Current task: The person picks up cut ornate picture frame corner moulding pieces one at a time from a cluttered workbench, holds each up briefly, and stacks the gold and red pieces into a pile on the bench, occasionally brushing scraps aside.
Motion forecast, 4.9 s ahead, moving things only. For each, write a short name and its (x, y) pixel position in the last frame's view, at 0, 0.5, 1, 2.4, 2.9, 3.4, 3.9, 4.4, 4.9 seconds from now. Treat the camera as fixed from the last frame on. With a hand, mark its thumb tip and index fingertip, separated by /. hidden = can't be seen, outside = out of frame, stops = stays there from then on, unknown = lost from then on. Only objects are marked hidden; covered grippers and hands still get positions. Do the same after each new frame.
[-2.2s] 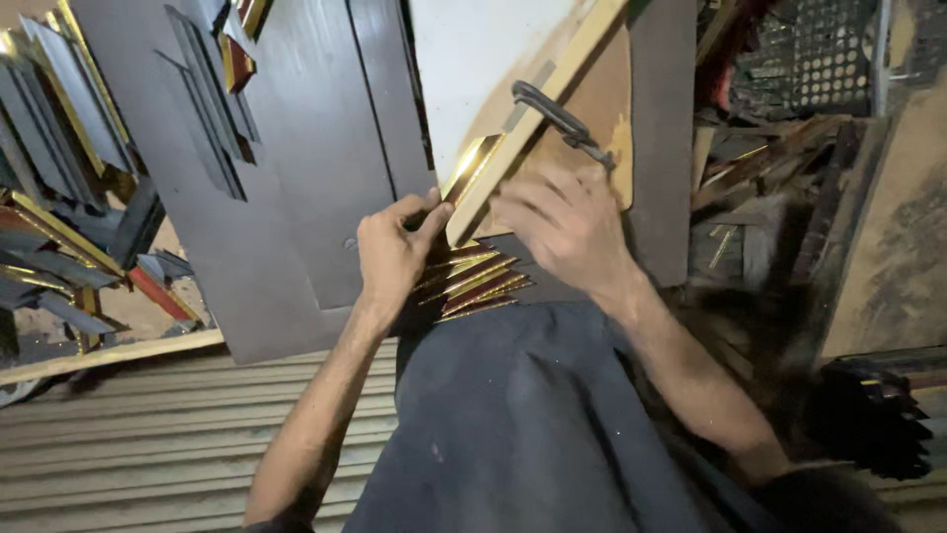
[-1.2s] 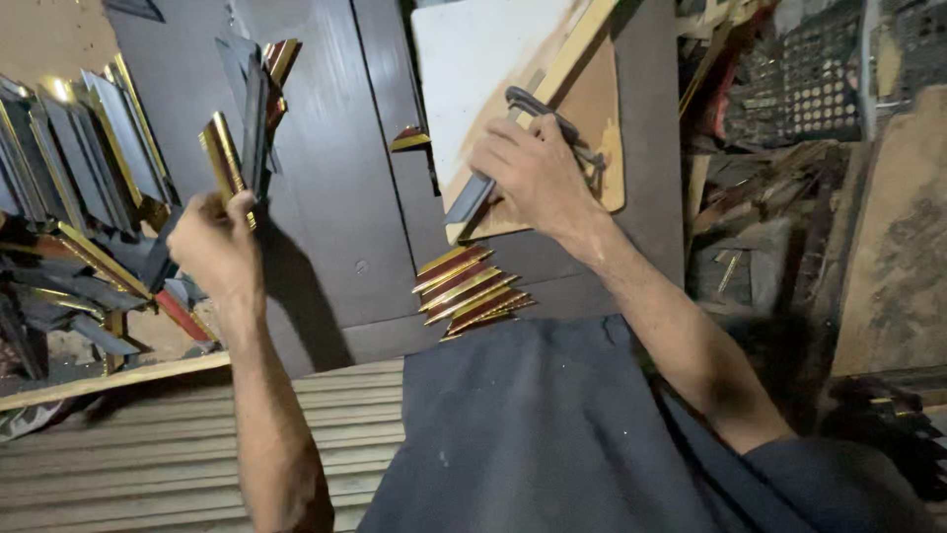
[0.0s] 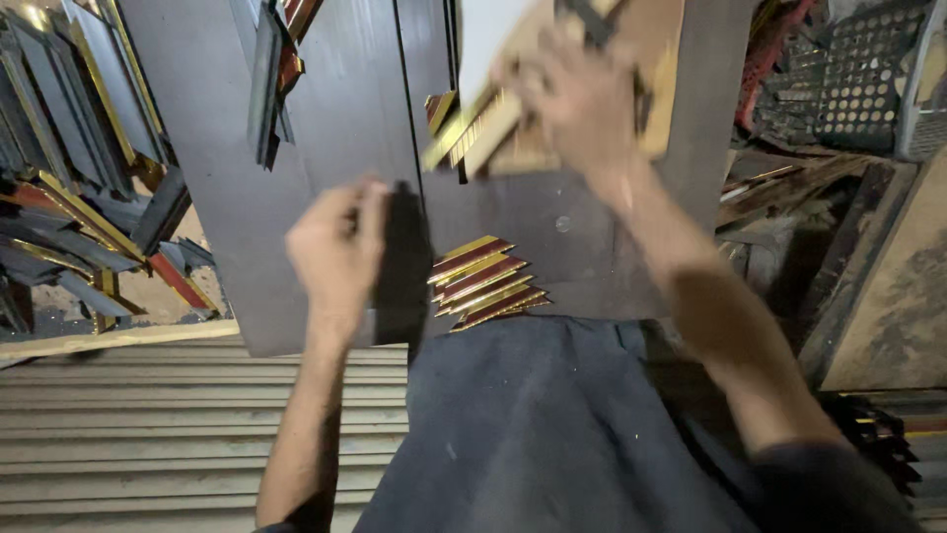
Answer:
wooden mitre sled with fence and C-clamp: (570, 37) (571, 89) (568, 93) (563, 82) (552, 76) (566, 69) (570, 84) stops
red and gold mitred moulding piece: (462, 126) (485, 155) hidden hidden hidden hidden hidden hidden hidden
red and gold mitred moulding piece: hidden hidden hidden hidden hidden hidden (264, 51) (436, 171) (487, 156)
left hand: (383, 186)/(373, 178) (344, 223)/(340, 209) (511, 185)/(509, 132) (536, 126)/(557, 67) (554, 130)/(588, 82) (576, 120)/(596, 51) (274, 77)/(243, 55) (425, 202)/(413, 175) (462, 175)/(459, 159)
right hand: (529, 84)/(503, 73) (536, 159)/(507, 131) (574, 219)/(563, 218) (628, 155)/(636, 148) (621, 169)/(618, 154) (706, 135)/(712, 126) (728, 218)/(734, 207) (626, 229)/(626, 226) (518, 141)/(492, 124)

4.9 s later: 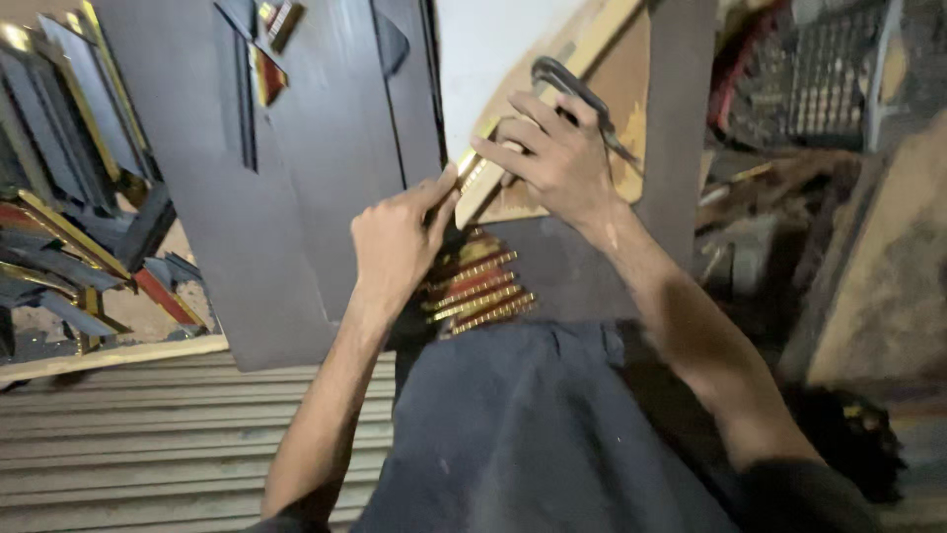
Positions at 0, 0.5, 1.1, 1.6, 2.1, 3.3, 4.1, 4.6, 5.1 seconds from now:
wooden mitre sled with fence and C-clamp: (545, 96) (545, 83) (541, 93) outside (547, 93) (540, 106) (549, 97) (543, 96) (543, 6)
red and gold mitred moulding piece: (471, 170) (472, 149) (475, 249) hidden hidden hidden hidden hidden hidden
red and gold mitred moulding piece: (240, 107) (234, 73) (459, 181) (435, 64) (476, 172) hidden hidden hidden hidden
red and gold mitred moulding piece: hidden hidden hidden hidden hidden (482, 163) (469, 167) (466, 248) hidden
red and gold mitred moulding piece: hidden hidden hidden hidden hidden (267, 117) (233, 98) (482, 153) (454, 33)
red and gold mitred moulding piece: hidden hidden hidden hidden hidden hidden hidden (251, 173) (238, 152)
left hand: (447, 189)/(443, 174) (257, 128)/(226, 110) (426, 216)/(417, 193) (297, 136)/(288, 135) (117, 56)/(0, 14) (452, 200)/(444, 179) (229, 138)/(212, 135) (453, 189)/(445, 173) (287, 193)/(235, 175)
right hand: (500, 155)/(475, 139) (500, 141)/(473, 115) (496, 234)/(488, 231) (503, 30)/(467, 20) (531, 168)/(491, 149) (513, 211)/(506, 189) (516, 161)/(493, 143) (513, 211)/(505, 197) (493, 58)/(480, 27)

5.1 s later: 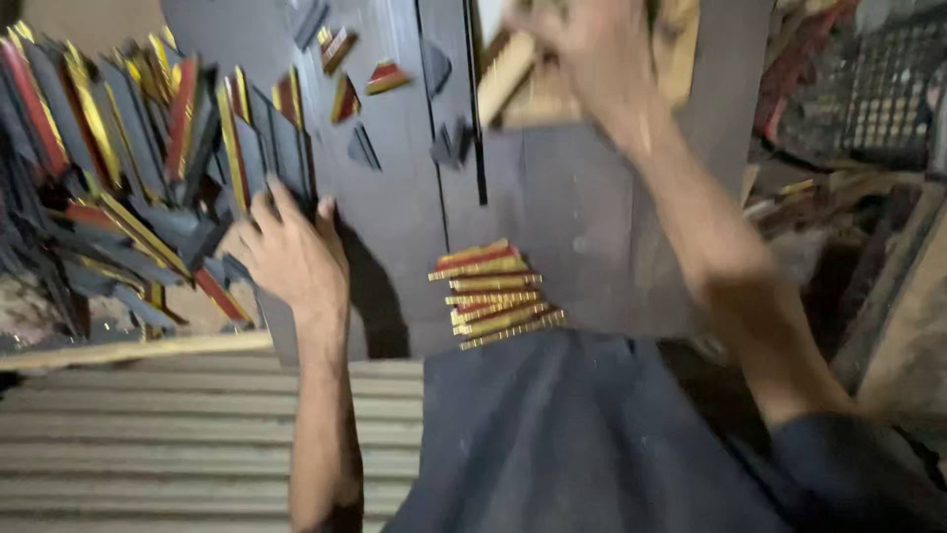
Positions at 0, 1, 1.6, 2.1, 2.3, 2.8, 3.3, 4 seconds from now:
wooden mitre sled with fence and C-clamp: (584, 22) (580, 125) (583, 113) (582, 118) (582, 118) (588, 30) (584, 115) (584, 99)
red and gold mitred moulding piece: (290, 160) (519, 181) (506, 181) (490, 309) (497, 300) stops
red and gold mitred moulding piece: (289, 104) (289, 104) (307, 130) (416, 195) (504, 210) (494, 61) (520, 212) hidden
red and gold mitred moulding piece: hidden hidden hidden (290, 147) (290, 147) (290, 147) (287, 171) (515, 163)
left hand: (331, 198)/(286, 181) (493, 208)/(482, 192) (330, 179)/(304, 174) (370, 225)/(359, 212) (469, 223)/(456, 204) (349, 198)/(318, 186) (293, 203)/(276, 195) (486, 205)/(478, 193)
right hand: (532, 71)/(521, 41) (548, 213)/(531, 188) (544, 161)/(512, 129) (514, 287)/(512, 282) (529, 246)/(533, 233) (543, 70)/(516, 57) (538, 191)/(531, 169) (561, 215)/(558, 199)

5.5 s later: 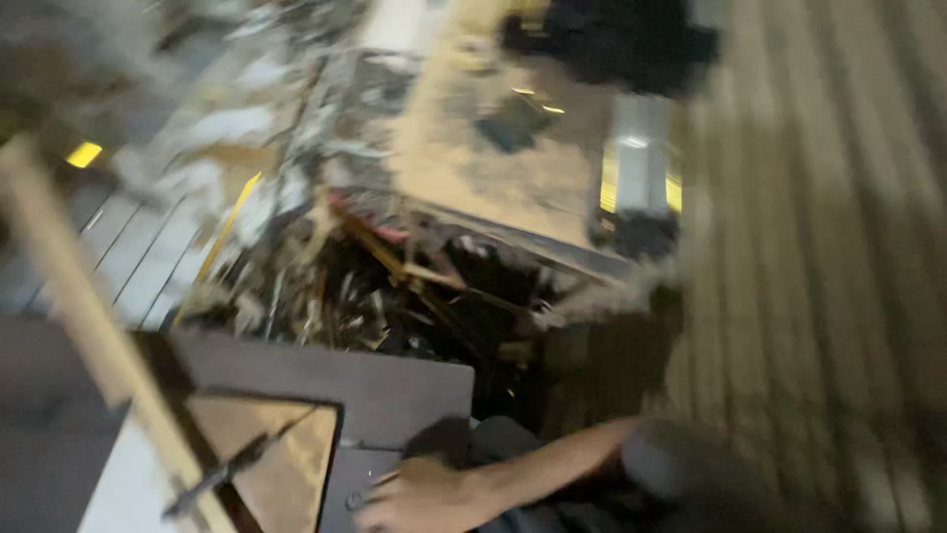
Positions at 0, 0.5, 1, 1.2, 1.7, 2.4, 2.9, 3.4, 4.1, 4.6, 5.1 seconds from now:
stack of red and gold moulding pieces: hidden outside outside outside outside outside outside outside (424, 241) (473, 149) (473, 160)
left hand: (405, 484)/(330, 471) outside/(377, 528) outside outside outside outside outside outside (447, 248)/(441, 240) (496, 130)/(462, 149) (483, 135)/(433, 163)
right hand: outside/(390, 530) outside outside outside outside outside outside outside (427, 241)/(436, 200) (460, 129)/(475, 110) (498, 105)/(511, 83)

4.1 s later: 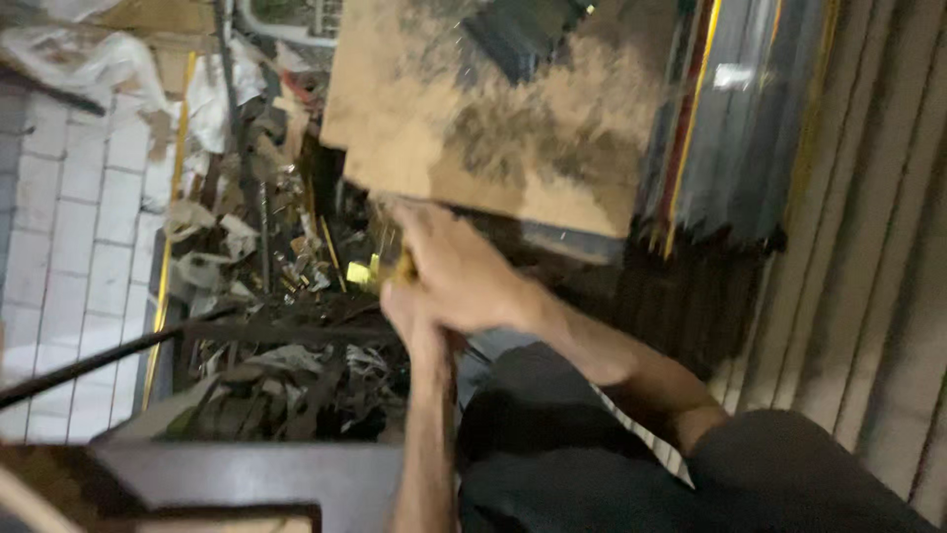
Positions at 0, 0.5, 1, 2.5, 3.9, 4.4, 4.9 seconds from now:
stack of red and gold moulding pieces: (388, 259) (456, 60) (457, 78) hidden hidden hidden hidden
left hand: (424, 262)/(418, 234) (492, 33)/(437, 62) (470, 45)/(394, 97) (464, 219)/(447, 189) outside outside unknown
right hand: (385, 295)/(395, 207) (426, 48)/outside outside (474, 76)/(465, 78) (317, 413)/(315, 406) (312, 421)/(307, 417) (321, 415)/(314, 412)

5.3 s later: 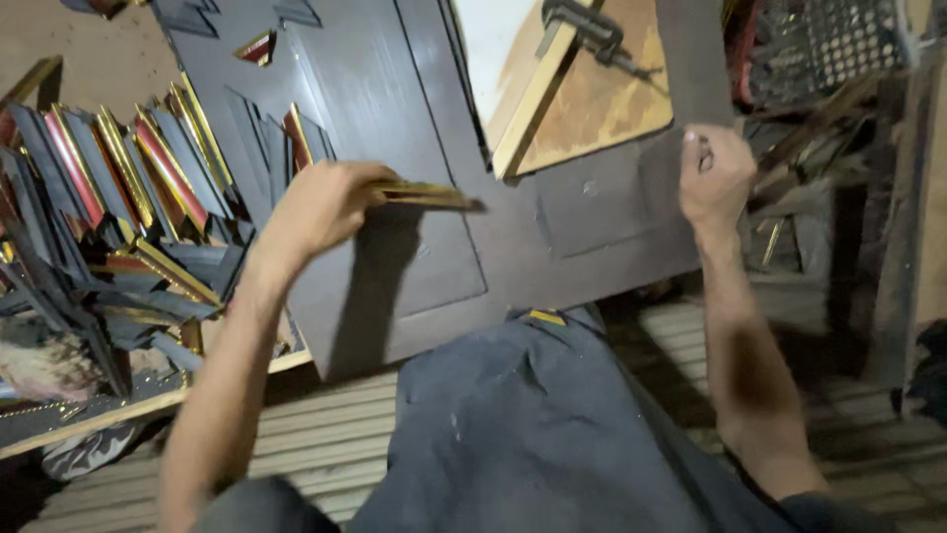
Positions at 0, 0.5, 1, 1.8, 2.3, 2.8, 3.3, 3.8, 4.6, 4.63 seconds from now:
wooden mitre sled with fence and C-clamp: (559, 44) (559, 44) (559, 44) (564, 63) (565, 81) (562, 90) (567, 80) (562, 77) (563, 85) (562, 68)
red and gold mitred moulding piece: (419, 194) (411, 205) (501, 163) (503, 142) (522, 282) (534, 277) stops
red and gold mitred moulding piece: hidden (330, 177) (330, 177) (316, 157) (457, 174) (509, 157) (508, 156) (526, 271) stops
red and gold mitred moulding piece: hidden (275, 182) (275, 182) (275, 182) (275, 182) (275, 182) (275, 182) (278, 192) (507, 151) (497, 147)
left hand: (381, 187)/(397, 168) (399, 252)/(396, 232) (474, 200)/(461, 188) (334, 201)/(298, 176) (441, 210)/(427, 198) (493, 187)/(483, 180) (294, 210)/(266, 213) (325, 236)/(283, 228) (486, 196)/(477, 191) (472, 197)/(463, 191)
right hand: (688, 126)/(688, 118) (681, 88)/(681, 71) (585, 92)/(592, 63) (541, 116)/(520, 102) (544, 262)/(534, 250) (538, 170)/(505, 140) (538, 135)/(502, 126) (538, 262)/(527, 243) (540, 142)/(508, 128) (535, 126)/(503, 115)

